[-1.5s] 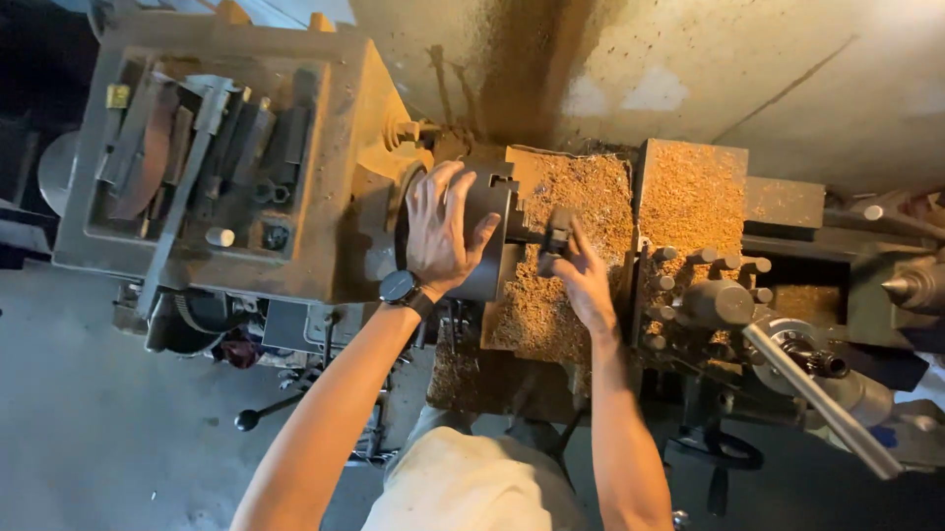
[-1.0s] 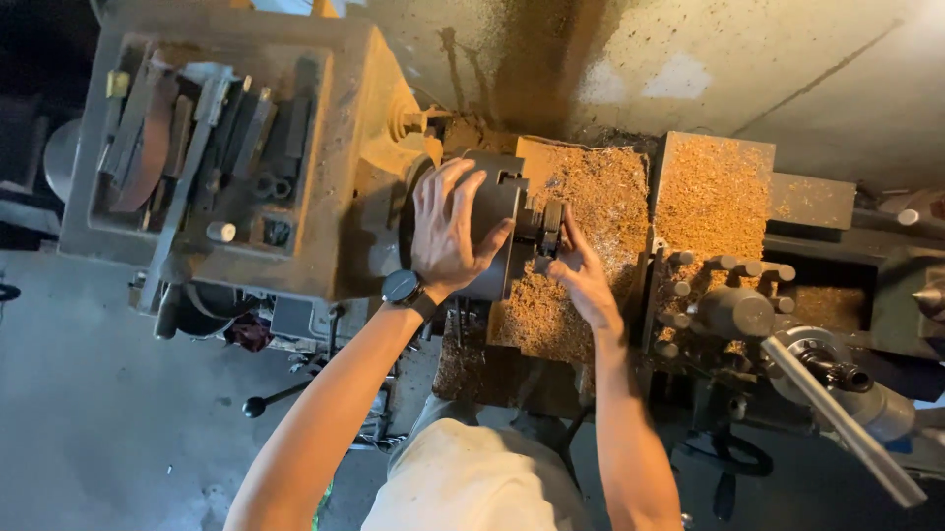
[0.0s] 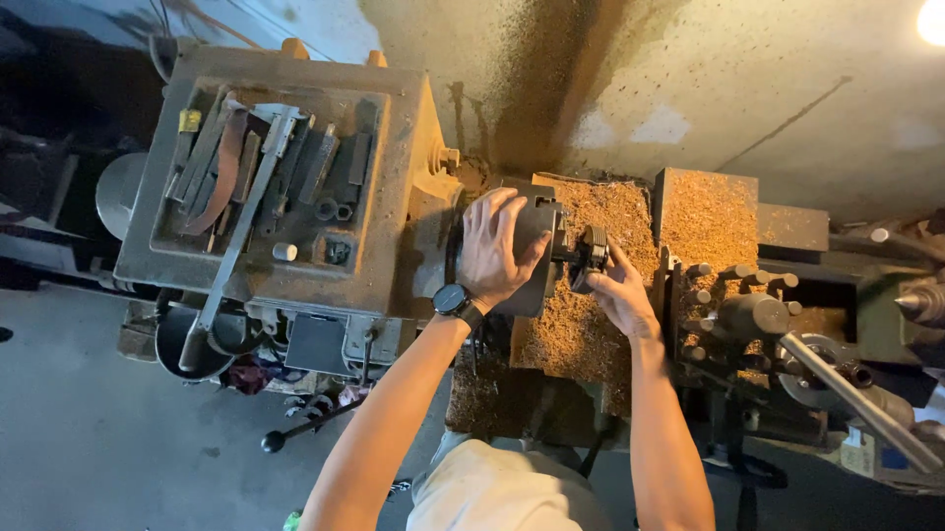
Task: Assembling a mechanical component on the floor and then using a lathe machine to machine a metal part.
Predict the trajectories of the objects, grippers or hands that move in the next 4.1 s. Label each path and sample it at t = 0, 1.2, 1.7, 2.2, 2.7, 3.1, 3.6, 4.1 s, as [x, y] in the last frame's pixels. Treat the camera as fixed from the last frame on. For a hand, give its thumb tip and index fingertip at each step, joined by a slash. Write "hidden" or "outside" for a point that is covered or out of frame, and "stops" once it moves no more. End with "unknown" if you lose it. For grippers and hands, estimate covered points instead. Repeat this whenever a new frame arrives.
round black lathe chuck: [517, 251] [543, 245] [533, 256] [503, 247] [521, 253] [521, 251] [517, 250] [511, 252]
small round metal clutch assembly: [591, 258] [563, 271] [563, 271] [557, 263] [553, 257] [560, 257] stops
right hand: [590, 284]/[599, 233] [343, 225]/[343, 198] [331, 221]/[345, 203] [533, 224]/[540, 207] [576, 262]/[573, 254] stops

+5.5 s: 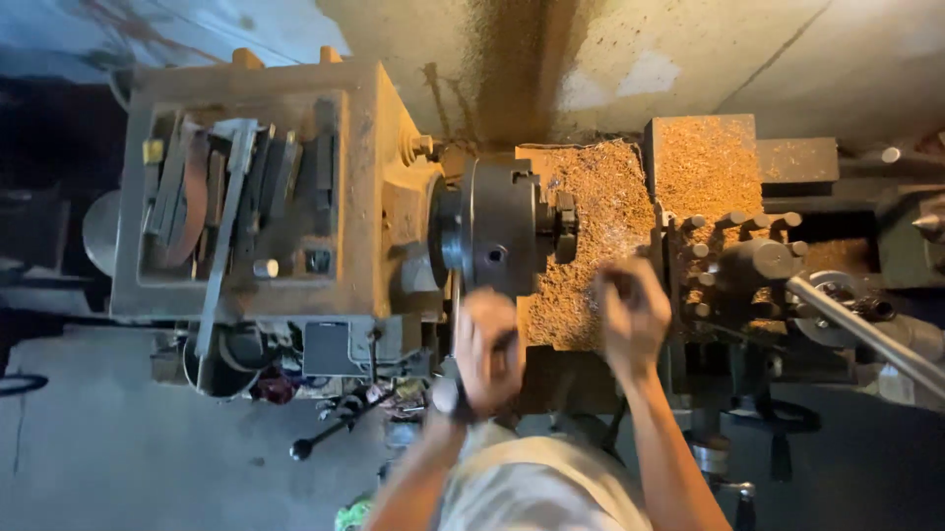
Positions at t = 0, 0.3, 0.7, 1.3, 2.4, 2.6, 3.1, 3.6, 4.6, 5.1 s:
small round metal clutch assembly: [564, 227] [564, 227] [564, 227] [564, 227] [578, 237] [575, 233] [577, 234] [577, 242] hidden hidden
small dark metal pliers: hidden hidden hidden [605, 383] [570, 280] [573, 259] [561, 258] [567, 257] [532, 401] hidden
left hand: [512, 329]/[513, 316] [522, 338]/[517, 340] [509, 330]/[510, 331] [569, 344]/[589, 324] [581, 266]/[578, 200] [581, 265]/[578, 196] [581, 265]/[577, 197] [580, 263]/[576, 198] [582, 270]/[575, 202] [585, 241]/[581, 203]
right hand: [601, 276]/[603, 269] [547, 376]/[546, 369] [539, 413]/[548, 391] [616, 377]/[600, 375] [572, 289]/[559, 282] [579, 269]/[577, 253] [567, 271]/[563, 258] [567, 266]/[567, 248] [529, 411]/[526, 390] [490, 342]/[482, 340]

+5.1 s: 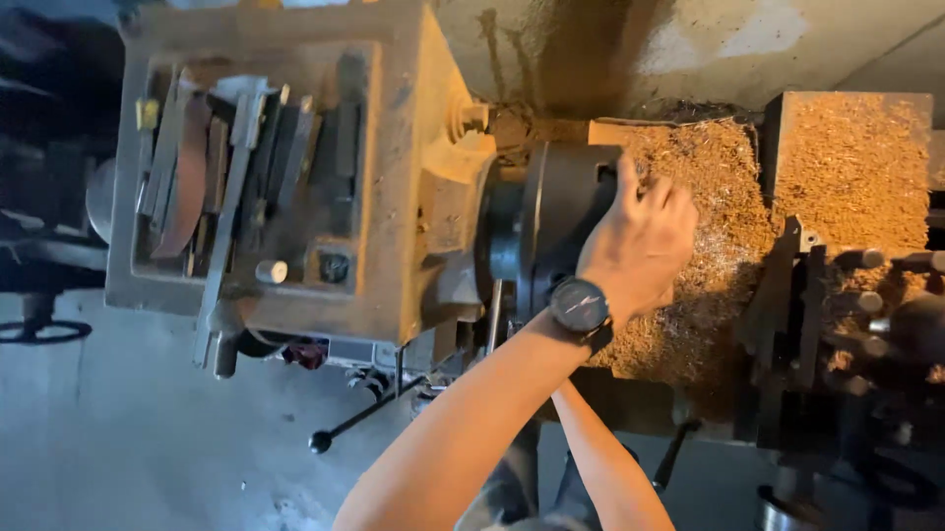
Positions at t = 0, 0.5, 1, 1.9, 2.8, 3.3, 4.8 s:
round black lathe chuck: [570, 221] [566, 254] stops
thin pointed metal tool with dark handle: hidden hidden hidden [895, 493] [668, 390] [771, 428] [350, 285]
left hand: [667, 256]/[669, 207] [731, 301]/[727, 203] [285, 211]/[258, 198] [745, 485]/[769, 472] [637, 392]/[651, 377] [353, 337]/[349, 330] [339, 386]/[341, 381]
right hand: [528, 337]/[519, 332] [704, 427]/[707, 411] [672, 424]/[657, 410] [777, 439]/[761, 422] [659, 433]/[663, 404] [743, 436]/[733, 414] [357, 301]/[334, 276]

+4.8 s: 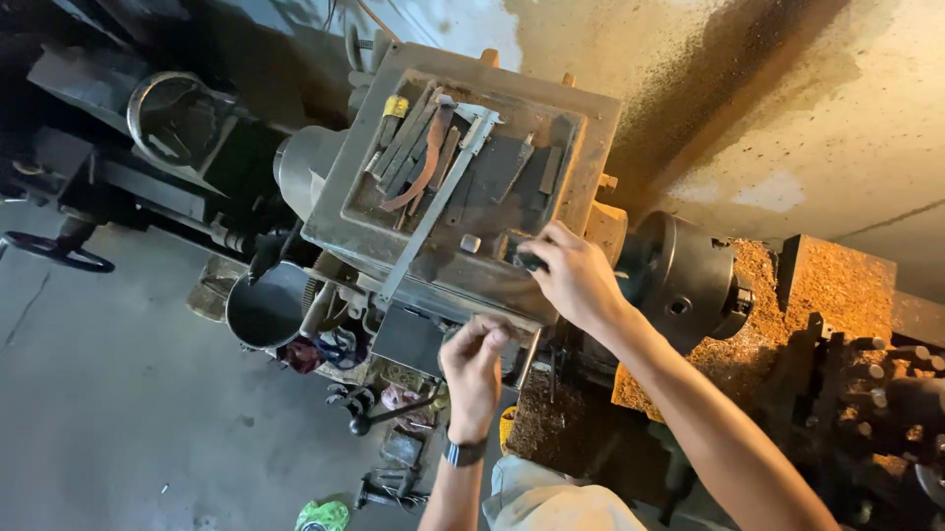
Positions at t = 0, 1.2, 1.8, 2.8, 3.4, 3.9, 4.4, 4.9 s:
round black lathe chuck: [682, 283] [682, 283] [682, 283] [676, 264] stops
thin pointed metal tool with dark handle: [534, 261] [670, 365] [727, 390] [833, 336] [808, 313] [788, 292] [793, 280] [795, 290]
left hand: [505, 335]/[506, 331] [623, 366]/[629, 363] [675, 383]/[680, 381] [718, 301]/[717, 301] [719, 300]/[716, 301] [714, 301]/[715, 306] [721, 299]/[714, 311] [709, 298]/[730, 294]
right hand: [534, 274]/[524, 251] [649, 368]/[652, 370] [699, 391]/[698, 387] [817, 332]/[827, 328] [789, 305]/[801, 301] [783, 284]/[765, 292] [790, 274]/[768, 289] [791, 282]/[772, 292]

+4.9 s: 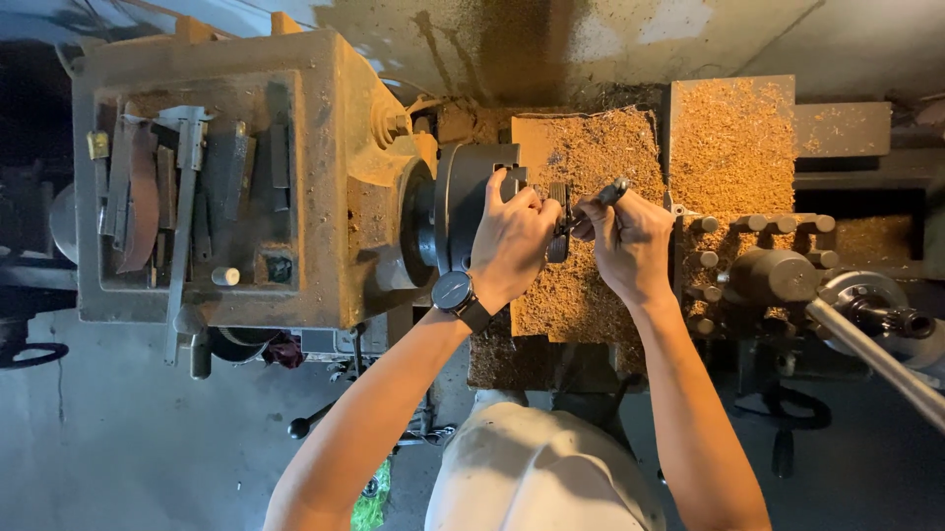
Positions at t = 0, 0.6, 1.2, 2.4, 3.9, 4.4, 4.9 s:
round black lathe chuck: [472, 207] [474, 208] [475, 210] [482, 229] stops
thin pointed metal tool with dark handle: [602, 201] [606, 198] [606, 197] [577, 324] [508, 349] [491, 346] [526, 340]
left hand: [531, 232]/[550, 220] [536, 222]/[555, 210] [535, 221]/[558, 206] [447, 234]/[444, 238] [288, 264]/[286, 262] [345, 323]/[348, 316] [481, 358]/[480, 345]
right hand: [589, 196]/[585, 208] [592, 194]/[592, 209] [592, 192]/[591, 207] [568, 325]/[565, 321] [500, 348]/[495, 333] [478, 351]/[474, 343] [511, 343]/[510, 332]

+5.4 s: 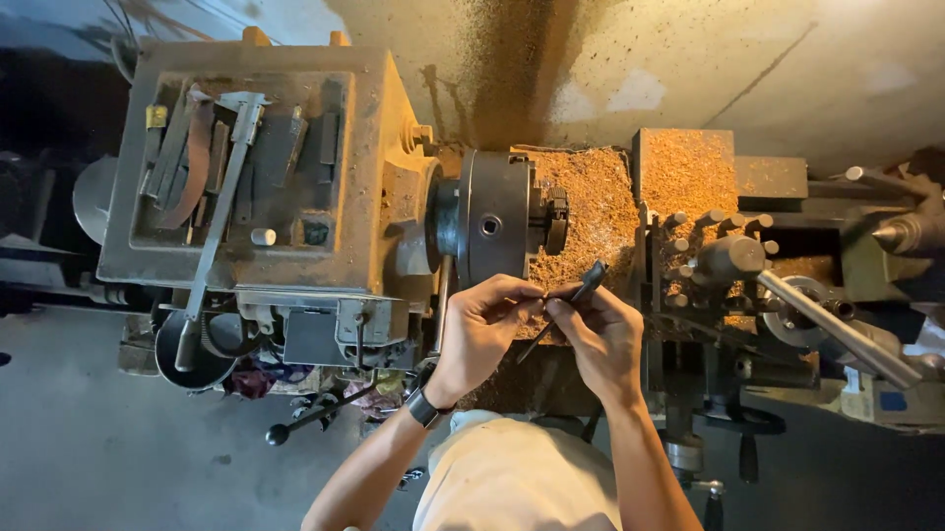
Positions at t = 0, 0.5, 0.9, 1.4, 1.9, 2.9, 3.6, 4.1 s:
round black lathe chuck: [495, 218] [495, 218] [495, 218] [490, 197] [491, 190] [490, 194] stops
thin pointed metal tool with dark handle: [567, 307] [576, 306] [610, 274] [614, 212] [595, 194] [596, 175] stops
left hand: [530, 305]/[539, 294] [537, 311]/[545, 295] [549, 272]/[554, 258] [539, 217]/[540, 216] [540, 217]/[543, 218] [540, 219]/[553, 209] [542, 206]/[556, 196] [540, 209]/[553, 199]
right hand: [558, 305]/[556, 296] [558, 314]/[560, 299] [585, 273]/[589, 268] [601, 205]/[602, 203] [581, 194]/[583, 190] [587, 171]/[581, 187] stops

